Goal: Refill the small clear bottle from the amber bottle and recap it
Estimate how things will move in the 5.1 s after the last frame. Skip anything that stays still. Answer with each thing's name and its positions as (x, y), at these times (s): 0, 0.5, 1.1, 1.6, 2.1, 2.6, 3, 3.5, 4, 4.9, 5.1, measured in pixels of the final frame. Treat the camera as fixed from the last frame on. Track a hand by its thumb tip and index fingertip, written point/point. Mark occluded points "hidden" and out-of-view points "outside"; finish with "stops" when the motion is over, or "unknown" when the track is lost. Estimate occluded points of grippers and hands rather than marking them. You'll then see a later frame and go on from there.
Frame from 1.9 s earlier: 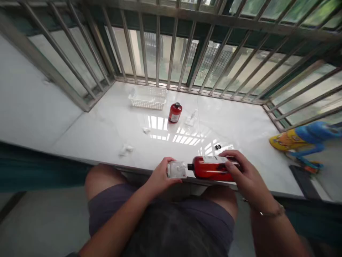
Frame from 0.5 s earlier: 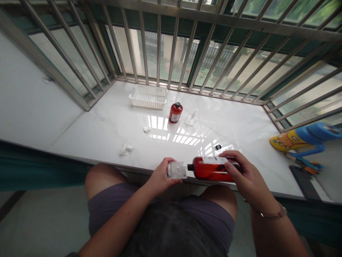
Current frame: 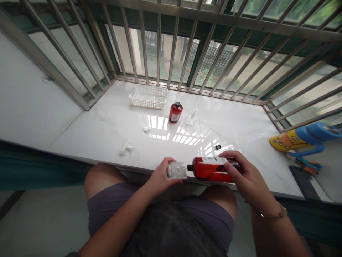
small clear square bottle: (178, 170) (178, 170) (180, 170) (182, 170) (182, 171) (184, 170) (185, 170) (185, 171) (185, 170) stops
left hand: (183, 184)/(175, 163) (183, 184)/(176, 164) (186, 184)/(178, 163) (186, 185)/(179, 162) (189, 186)/(181, 163) (190, 186)/(183, 161) (191, 186)/(184, 161) (191, 186)/(184, 162) (191, 186)/(184, 162) (191, 185)/(183, 160) (190, 184)/(182, 159)
right hand: (223, 163)/(220, 158) (223, 164)/(220, 158) (222, 164)/(219, 158) (222, 164)/(219, 158) (224, 162)/(220, 157) (229, 160)/(223, 155) (229, 158)/(225, 154) (227, 157)/(224, 153) (228, 158)/(224, 154) (228, 157)/(223, 154) (225, 159)/(218, 157)

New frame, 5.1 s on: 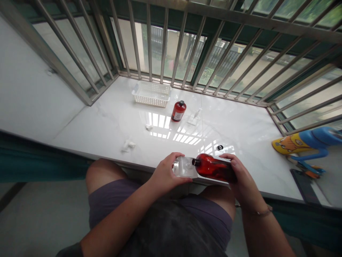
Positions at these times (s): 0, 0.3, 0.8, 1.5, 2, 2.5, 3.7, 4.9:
large amber bottle: (215, 168) (209, 170) (212, 165) (219, 175) (204, 179) (177, 181) (165, 172) (175, 159)
small clear square bottle: (185, 167) (187, 167) (181, 165) (172, 149) (171, 144) (180, 143) stops
black bottle cap: (220, 148) (220, 148) (220, 148) (220, 148) (220, 148) (220, 148) (214, 149) (198, 160)
left hand: (192, 183)/(184, 158) (192, 183)/(183, 157) (181, 176)/(172, 156) (171, 156)/(166, 142) (169, 151)/(163, 133) (190, 202)/(181, 169) (173, 184)/(165, 162) (176, 166)/(180, 151)
right hand: (229, 159)/(221, 157) (216, 165)/(205, 164) (223, 166)/(203, 160) (229, 189)/(213, 166) (216, 202)/(199, 166) (184, 203)/(182, 173) (212, 149)/(214, 148) (199, 162)/(195, 158)

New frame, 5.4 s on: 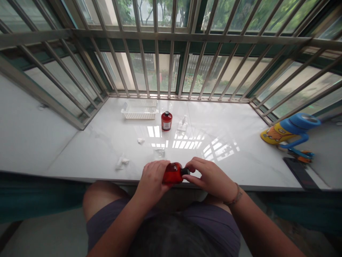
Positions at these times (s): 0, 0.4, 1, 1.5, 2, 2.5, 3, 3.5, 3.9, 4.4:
right hand: (185, 176)/(188, 173) (186, 175)/(182, 161) (184, 175)/(183, 168) (184, 174)/(184, 173) (184, 176)/(185, 171) (186, 177)/(182, 168) (184, 177)/(184, 171) stops

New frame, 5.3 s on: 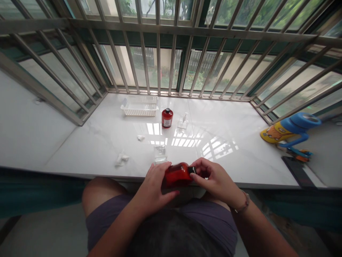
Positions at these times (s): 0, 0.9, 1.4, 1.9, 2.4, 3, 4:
large amber bottle: (174, 175) (175, 176) (175, 180) (176, 189) (175, 190) (176, 191) (173, 178)
black bottle cap: (192, 171) (193, 168) (192, 170) (192, 175) (191, 175) (191, 175) (188, 164)
left hand: (175, 192)/(172, 165) (174, 187)/(171, 167) (174, 192)/(171, 169) (178, 212)/(178, 181) (176, 212)/(178, 183) (172, 212)/(179, 185) (174, 189)/(170, 167)
right hand: (190, 174)/(190, 171) (190, 170)/(190, 168) (190, 171)/(189, 170) (191, 179)/(188, 176) (191, 180)/(187, 176) (195, 181)/(193, 176) (191, 167)/(189, 167)

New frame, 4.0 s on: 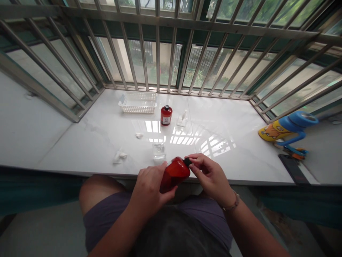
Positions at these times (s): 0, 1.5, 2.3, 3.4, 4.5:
large amber bottle: (172, 176) (206, 120) stops
black bottle cap: (188, 162) (213, 112) stops
white pump top: (116, 157) (116, 157) (116, 157) (151, 141) (162, 149)
left hand: (173, 187)/(168, 164) (113, 203)/(106, 192) (108, 181)/(96, 179) (106, 185)/(95, 180) (128, 189)/(127, 188)
right hand: (191, 165)/(188, 165) (211, 114)/(214, 110) (171, 150)/(170, 142) (144, 146)/(143, 139) (159, 151)/(158, 144)

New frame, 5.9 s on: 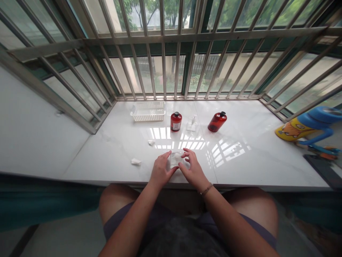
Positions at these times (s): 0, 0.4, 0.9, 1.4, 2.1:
right hand: (180, 164)/(181, 156) (183, 167)/(181, 157) (182, 168)/(180, 156) (177, 160)/(175, 154) (174, 160)/(176, 157)

